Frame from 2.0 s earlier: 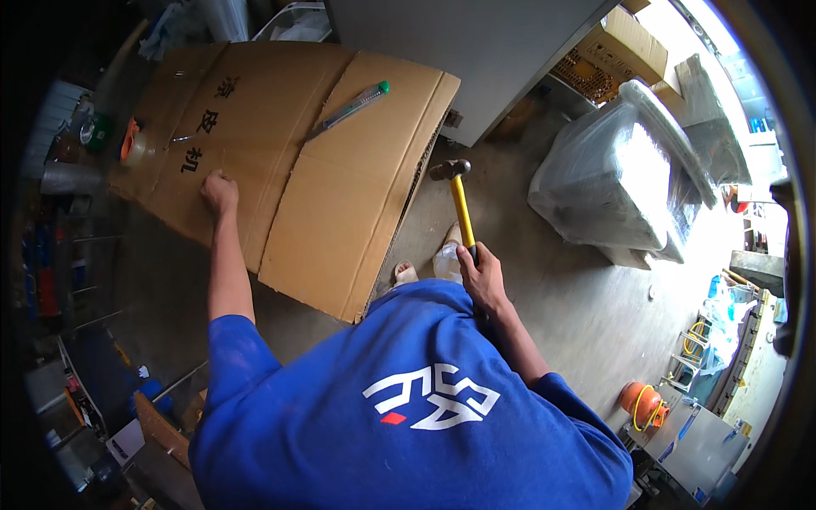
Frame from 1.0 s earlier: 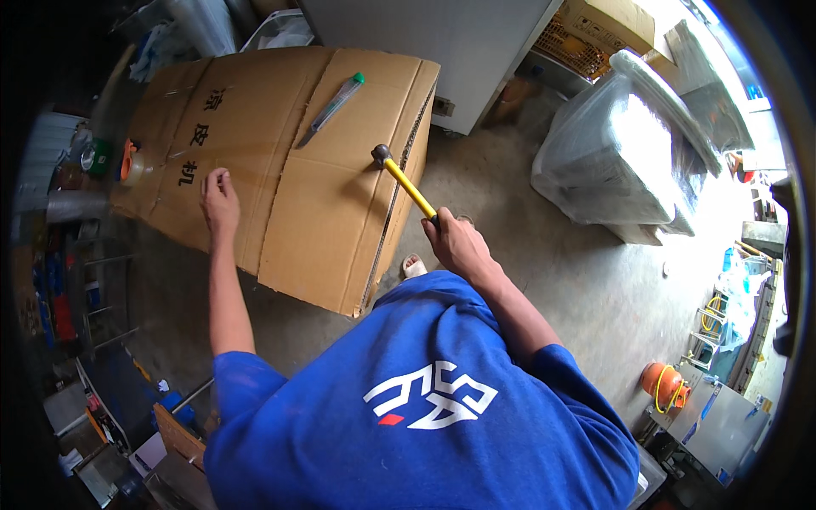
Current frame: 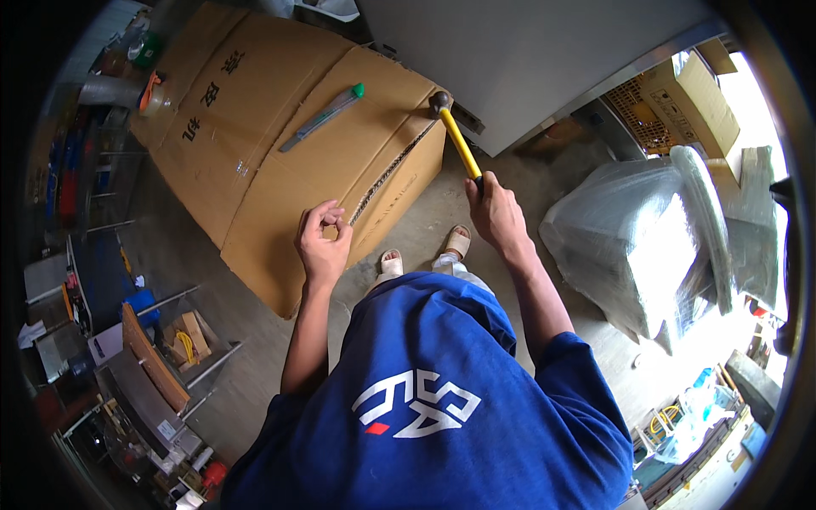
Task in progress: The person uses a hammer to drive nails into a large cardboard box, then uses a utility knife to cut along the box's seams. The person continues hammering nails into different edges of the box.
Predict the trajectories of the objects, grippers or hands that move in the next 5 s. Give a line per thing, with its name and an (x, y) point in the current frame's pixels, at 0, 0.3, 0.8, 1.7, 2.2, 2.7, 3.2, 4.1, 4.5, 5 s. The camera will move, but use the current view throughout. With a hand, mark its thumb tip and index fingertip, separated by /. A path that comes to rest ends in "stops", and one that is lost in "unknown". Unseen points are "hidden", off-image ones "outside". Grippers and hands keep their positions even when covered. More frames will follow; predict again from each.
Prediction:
yellow-handled ball-peen hammer: (462, 145) (466, 142) (455, 144) (520, 194) (515, 184) (521, 176) (492, 121) (476, 117) stops
small metal nail: hidden hidden hidden (413, 103) (413, 103) (417, 101) (426, 100) (432, 102) (432, 97) hidden
left hand: (339, 222)/(334, 203) (354, 218)/(349, 197) (385, 181)/(381, 160) (418, 104)/(393, 81) (417, 105)/(404, 93) (420, 102)/(413, 101) (429, 101)/(422, 101) (434, 104)/(429, 102) (430, 99)/(426, 96) (437, 108)/(420, 84)
right hand: (466, 184)/(482, 192) (477, 178)/(492, 185) (470, 183)/(484, 190) (521, 216)/(529, 234) (515, 208)/(524, 226) (519, 204)/(530, 220) (505, 155)/(519, 164) (490, 150)/(507, 156) stops

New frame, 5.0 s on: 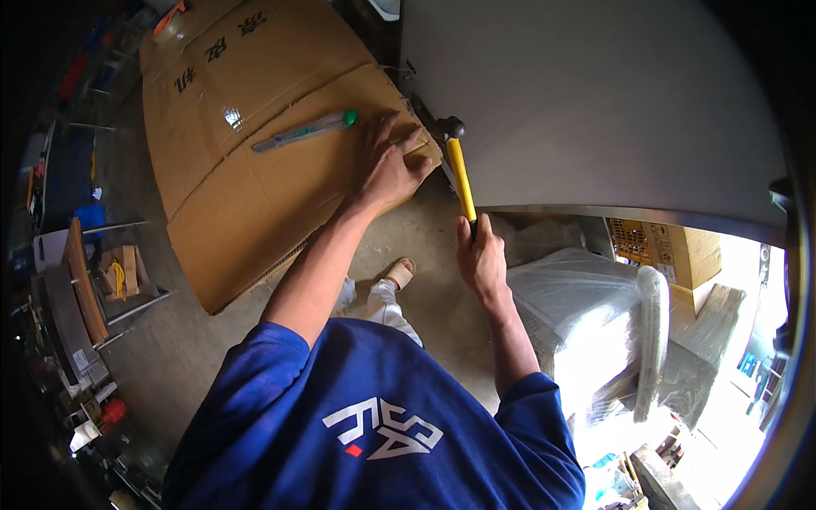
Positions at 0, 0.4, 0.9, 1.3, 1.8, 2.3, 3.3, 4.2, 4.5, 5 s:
yellow-handled ball-peen hammer: (462, 181) (457, 184) (474, 178) (459, 179) (476, 176) (457, 175) (478, 267) (469, 274) (431, 327) (405, 337)
left hand: (424, 159)/(419, 127) (427, 158)/(419, 127) (428, 157)/(419, 128) (427, 158)/(418, 129) (429, 162)/(419, 129) (429, 159)/(417, 128) (193, 253)/(199, 259) (190, 155)/(187, 150) (204, 125)/(203, 120) (189, 135)/(190, 133)
right hand: (459, 220)/(474, 231) (458, 220)/(473, 230) (460, 218)/(474, 228) (456, 217)/(471, 228) (464, 215)/(479, 227) (459, 209)/(473, 221) (475, 288)/(483, 302) (458, 292)/(455, 309) (417, 345)/(410, 360) (389, 351)/(385, 368)

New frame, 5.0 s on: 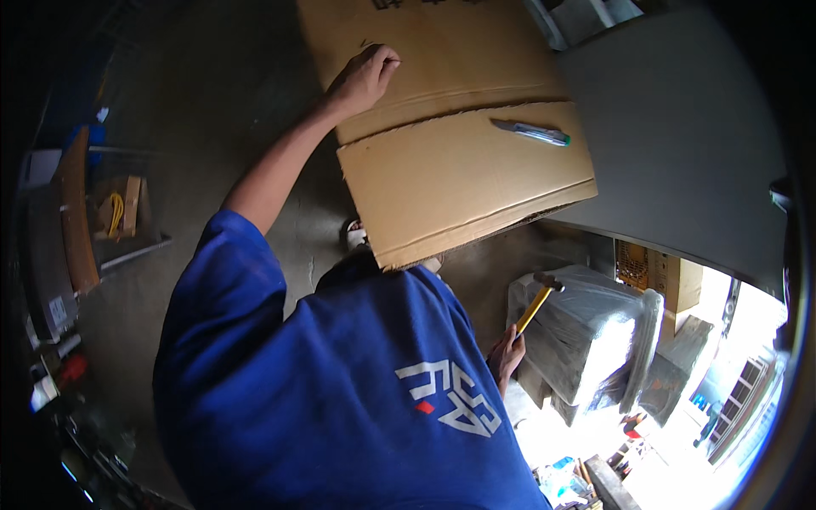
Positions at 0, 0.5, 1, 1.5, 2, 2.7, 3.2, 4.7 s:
yellow-handled ball-peen hammer: (530, 312) (492, 238) (458, 226) (444, 227) (446, 220) (448, 234) (445, 232) (455, 230)
small metal nail: (399, 61) (345, 231) (384, 245) (390, 223) (391, 221) (390, 219) (389, 219) hidden
left hand: (395, 61)/(391, 59) (338, 231)/(338, 225) (382, 250)/(380, 245) (388, 224)/(384, 223) (389, 223)/(385, 222) (390, 223)/(385, 222) (391, 226)/(386, 221) (393, 237)/(366, 214)
right hand: (516, 324)/(505, 339) (491, 276)/(496, 274) (474, 261)/(486, 256) (462, 256)/(472, 256) (465, 249)/(474, 248) (464, 263)/(472, 259) (463, 261)/(474, 257) (468, 259)/(481, 253)

